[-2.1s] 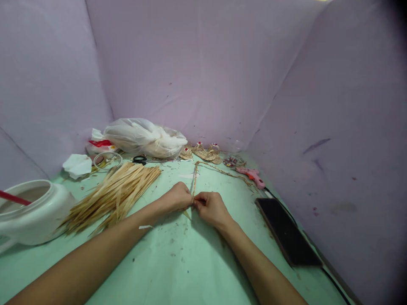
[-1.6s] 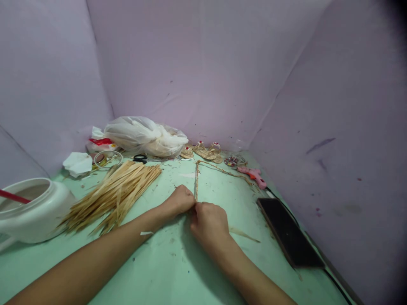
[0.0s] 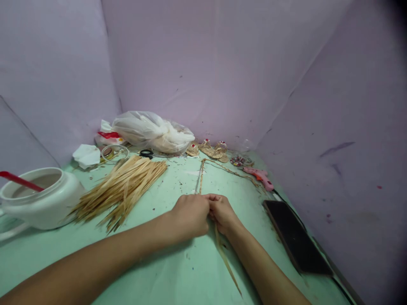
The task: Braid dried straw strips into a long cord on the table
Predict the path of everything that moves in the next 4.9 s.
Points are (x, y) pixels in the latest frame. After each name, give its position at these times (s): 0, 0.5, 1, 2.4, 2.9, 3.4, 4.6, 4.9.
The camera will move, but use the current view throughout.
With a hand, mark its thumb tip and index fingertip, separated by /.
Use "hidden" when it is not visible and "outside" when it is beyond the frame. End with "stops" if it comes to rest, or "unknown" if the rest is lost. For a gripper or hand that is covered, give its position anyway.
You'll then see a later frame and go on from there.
dried straw strip: hidden hidden hidden hidden (144, 158) (244, 210) hidden hidden
right hand: (201, 202)/(202, 203) (198, 205)/(198, 207) (203, 212)/(202, 216) (161, 169)/(163, 171) (147, 157)/(151, 160) (206, 166)/(210, 169) (202, 206)/(202, 203) (203, 204)/(202, 206)

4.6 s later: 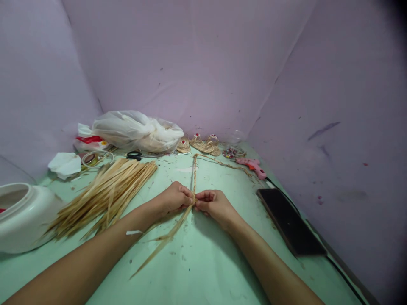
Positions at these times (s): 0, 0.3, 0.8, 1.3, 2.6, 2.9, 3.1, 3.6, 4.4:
left hand: (193, 204)/(190, 208) (194, 204)/(190, 208) (182, 205)/(179, 213) (203, 226)/(202, 226) (189, 205)/(189, 209) unknown
right hand: (195, 205)/(195, 201) (196, 202)/(195, 205) (196, 206)/(196, 207) (197, 205)/(198, 204) (200, 202)/(197, 200) (194, 210)/(187, 209) (190, 236)/(180, 215) (191, 203)/(190, 207) (193, 205)/(194, 204)

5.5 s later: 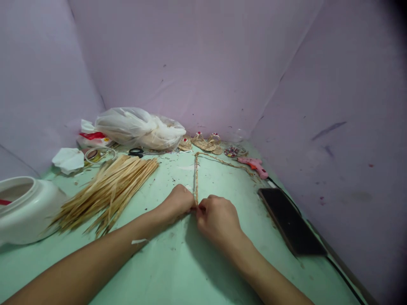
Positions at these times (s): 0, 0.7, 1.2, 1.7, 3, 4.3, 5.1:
right hand: (200, 210)/(200, 215) (202, 193)/(202, 200) (194, 206)/(197, 211) (194, 206)/(196, 208) (196, 220)/(193, 224) (195, 209)/(196, 210) (200, 214)/(198, 219)

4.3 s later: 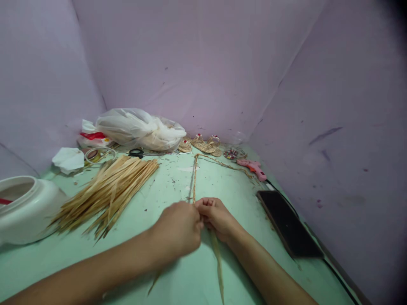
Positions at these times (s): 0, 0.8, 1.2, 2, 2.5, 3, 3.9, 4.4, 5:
left hand: (198, 217)/(195, 223) (190, 214)/(189, 216) (190, 215)/(190, 217) (186, 219)/(185, 223) (190, 203)/(192, 210) (187, 217)/(186, 218) (190, 216)/(187, 220) (186, 218)/(184, 224) (191, 212)/(191, 218)
right hand: (194, 210)/(196, 212) (200, 216)/(197, 220) (188, 228)/(191, 234) (195, 214)/(195, 215) (192, 212)/(195, 214) (198, 216)/(194, 219) (202, 193)/(203, 204) (194, 216)/(194, 218) (193, 218)/(193, 220)

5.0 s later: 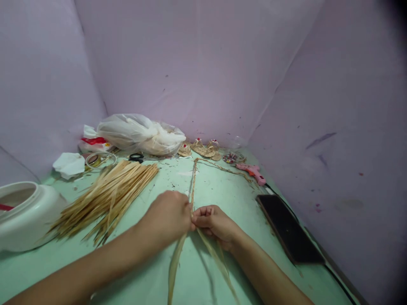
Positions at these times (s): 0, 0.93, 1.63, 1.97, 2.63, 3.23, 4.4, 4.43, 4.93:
left hand: (191, 218)/(190, 223) (188, 227)/(188, 229) (194, 229)/(194, 235) (189, 227)/(185, 233) (196, 236)/(191, 242) (187, 227)/(185, 231) unknown
right hand: (192, 224)/(193, 226) (195, 249)/(191, 241) (193, 217)/(194, 224) (196, 222)/(198, 229) (189, 225)/(190, 226) (195, 227)/(193, 232) (158, 166)/(161, 171) (154, 165)/(157, 170) (130, 173)/(132, 175)

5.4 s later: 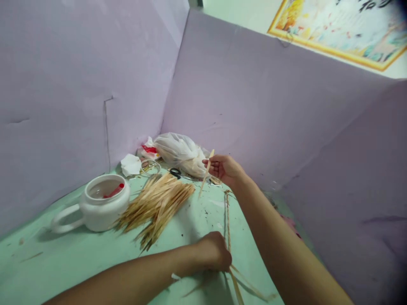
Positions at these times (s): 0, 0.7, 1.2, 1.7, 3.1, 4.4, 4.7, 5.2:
braided straw cord: (228, 229) (239, 231) (238, 228) (238, 230) (239, 231) (241, 232) (242, 231) (237, 228)
dried straw strip: (207, 172) (249, 262) (239, 266) outside hidden hidden hidden hidden
left hand: (220, 267)/(218, 267) (236, 266)/(232, 273) (237, 266)/(228, 270) (236, 268)/(229, 274) (240, 267)/(229, 270) (240, 264)/(232, 270) (241, 264)/(236, 275) (232, 262)/(230, 274)
right hand: (209, 160)/(210, 160) (252, 265)/(250, 273) (235, 266)/(235, 268) (239, 267)/(240, 273) (232, 270)/(240, 265) (239, 275)/(236, 261) (240, 268)/(244, 274) (235, 261)/(238, 270)

